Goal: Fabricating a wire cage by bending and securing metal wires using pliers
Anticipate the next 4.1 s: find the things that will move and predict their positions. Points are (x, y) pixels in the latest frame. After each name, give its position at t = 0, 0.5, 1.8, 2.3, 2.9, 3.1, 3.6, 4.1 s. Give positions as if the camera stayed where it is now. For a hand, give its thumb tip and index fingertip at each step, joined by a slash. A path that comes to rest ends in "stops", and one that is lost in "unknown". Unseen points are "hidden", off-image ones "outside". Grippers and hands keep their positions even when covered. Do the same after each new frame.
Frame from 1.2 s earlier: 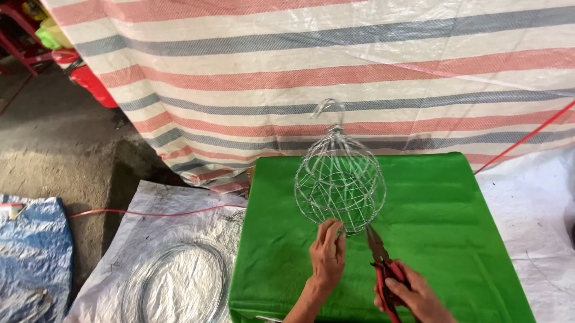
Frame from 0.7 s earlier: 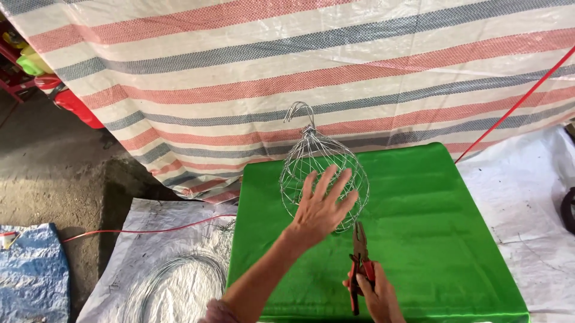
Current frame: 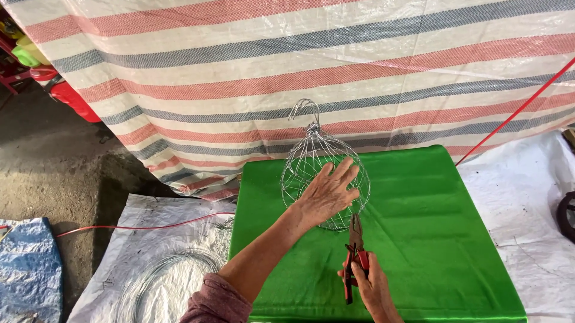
red-handled pliers: (355, 251) (358, 253) (363, 250) (365, 246) (376, 247) (385, 242) (353, 245) (340, 238)
left hand: (344, 200)/(341, 195) (347, 202)/(342, 196) (347, 197)/(347, 193) (347, 195)/(347, 194) (353, 192)/(353, 185) (365, 197)/(360, 186) (310, 208)/(306, 202) (312, 208)/(311, 206)
right hand: (353, 265)/(353, 260) (357, 264)/(353, 258) (363, 259)/(355, 250) (364, 256)/(360, 251) (377, 256)/(367, 249) (386, 253)/(378, 245) (356, 265)/(347, 258) (350, 258)/(336, 249)

